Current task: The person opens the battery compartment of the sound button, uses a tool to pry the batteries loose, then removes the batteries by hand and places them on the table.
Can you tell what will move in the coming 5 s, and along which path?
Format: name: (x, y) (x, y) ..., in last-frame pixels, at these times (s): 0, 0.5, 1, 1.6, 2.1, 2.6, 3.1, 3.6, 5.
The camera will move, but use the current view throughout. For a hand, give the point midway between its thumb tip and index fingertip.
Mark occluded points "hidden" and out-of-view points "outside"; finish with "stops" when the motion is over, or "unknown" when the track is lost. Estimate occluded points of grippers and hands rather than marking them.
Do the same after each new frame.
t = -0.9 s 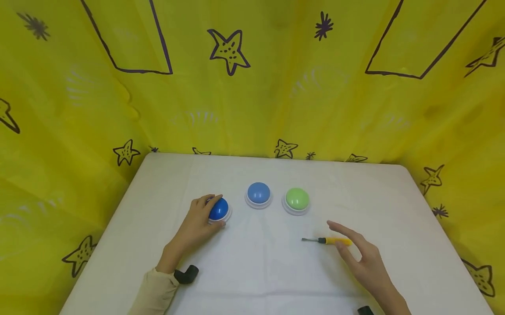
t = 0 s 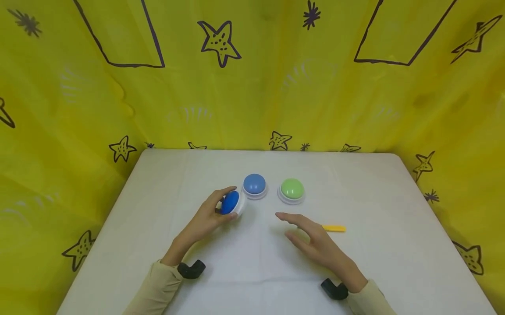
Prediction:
dark blue sound button: (233, 204) (246, 212) (249, 213) (255, 217) (258, 211) (256, 206) (255, 204) (255, 205) (253, 209)
white battery cover: hidden (250, 216) (253, 218) (259, 222) (265, 215) hidden hidden hidden (265, 210)
left hand: (240, 202) (248, 205) (248, 203) (255, 208) (260, 203) stops
right hand: (286, 228) (287, 225) (292, 227) (280, 227) (270, 220) (267, 214) (268, 214) (268, 215) (276, 211)

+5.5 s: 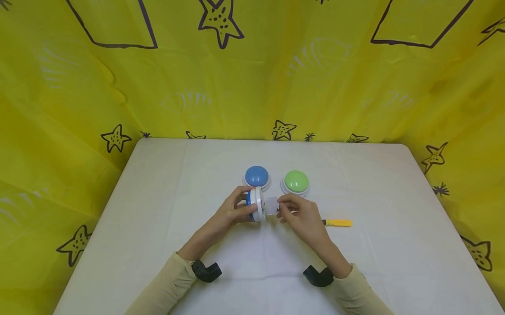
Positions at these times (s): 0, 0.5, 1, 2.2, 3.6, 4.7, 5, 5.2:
dark blue sound button: (255, 204) (249, 197) (247, 195) (246, 195) (246, 192) (255, 192) stops
yellow-handled screwdriver: (329, 222) (329, 222) (329, 222) (329, 222) (325, 218) (304, 207) (296, 206) (293, 207)
white battery cover: (271, 206) (272, 212) (273, 217) stops
black and copper battery: hidden hidden hidden hidden (242, 197) (252, 198) stops
left hand: (260, 197) (252, 189) (249, 186) (248, 186) (243, 179) (252, 177) stops
right hand: (282, 206) (283, 212) (283, 215) (303, 222) (327, 221) (304, 209) (297, 209) (295, 209)

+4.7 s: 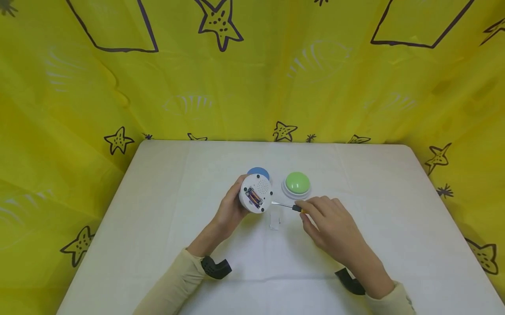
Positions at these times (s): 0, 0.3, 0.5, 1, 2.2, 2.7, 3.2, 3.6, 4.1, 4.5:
yellow-handled screwdriver: (301, 209) (293, 208) (290, 209) (286, 209) (284, 212) (288, 215) (302, 216) (307, 217) (307, 221) (307, 222)
right hand: (304, 210) (297, 211) (295, 210) (292, 211) (289, 215) (290, 217) (303, 218) (308, 220) (310, 224) (310, 226)

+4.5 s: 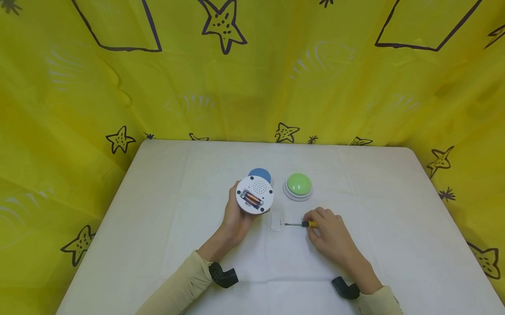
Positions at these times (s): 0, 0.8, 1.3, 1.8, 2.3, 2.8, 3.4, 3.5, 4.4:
dark blue sound button: (254, 194) (256, 197) (261, 201) (263, 202) (263, 203) (265, 205) (260, 201) (257, 200) (248, 193)
yellow-handled screwdriver: (309, 224) (330, 227) stops
black and copper battery: (252, 197) (256, 200) (264, 205) (267, 207) (268, 208) (270, 210) (274, 208) (276, 208) (277, 205)
black and copper battery: (251, 201) (255, 205) (262, 209) (264, 211) (265, 212) (266, 214) (261, 210) (259, 208) (249, 201)
left hand: (249, 179) (251, 182) (256, 187) (258, 189) (258, 190) (261, 191) (256, 187) (253, 186) (244, 181)
right hand: (312, 227) (298, 215) (285, 210) (276, 212) (274, 212) (278, 211) (281, 211) (282, 211) (286, 210)

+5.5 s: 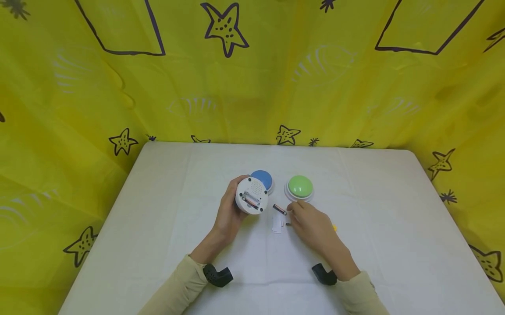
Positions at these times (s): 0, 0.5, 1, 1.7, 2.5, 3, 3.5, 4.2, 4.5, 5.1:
dark blue sound button: (252, 195) (256, 198) (256, 196) (257, 200) (264, 212) (264, 219) (265, 224) (264, 223) stops
yellow-handled screwdriver: (335, 227) (308, 225) (310, 225) (312, 204) (300, 196) (299, 197) (296, 202) (298, 204) (303, 207) (310, 211)
black and copper battery: (251, 203) (256, 203) (257, 198) (253, 199) (261, 207) (259, 213) (260, 216) (260, 215) stops
left hand: (247, 180) (254, 186) (254, 186) (256, 184) (267, 193) (271, 200) (274, 208) (273, 207) stops
right hand: (295, 214) (309, 226) (310, 227) (311, 208) (296, 199) (295, 203) (296, 208) (296, 211) (298, 213) (305, 216)

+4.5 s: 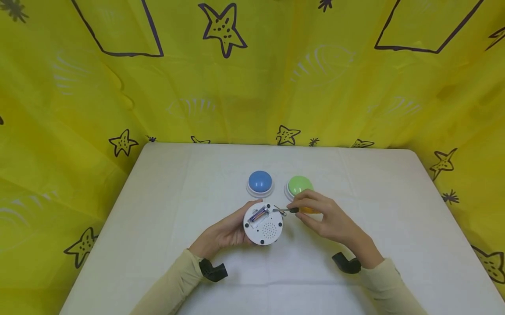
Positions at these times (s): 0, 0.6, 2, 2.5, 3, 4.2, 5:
dark blue sound button: (263, 223) (262, 221) (269, 217) (270, 216) (271, 216) (268, 214) (261, 205)
yellow-handled screwdriver: (300, 210) (307, 213) (310, 221) (326, 228) stops
black and copper battery: (258, 214) (256, 214) (261, 219) (265, 220) (270, 221) (276, 220) (283, 216)
left hand: (271, 207) (269, 205) (265, 202) (263, 202) (266, 203) (266, 204) (255, 195)
right hand: (298, 214) (304, 217) (308, 220) (300, 213) (284, 217) (281, 215) (291, 220)

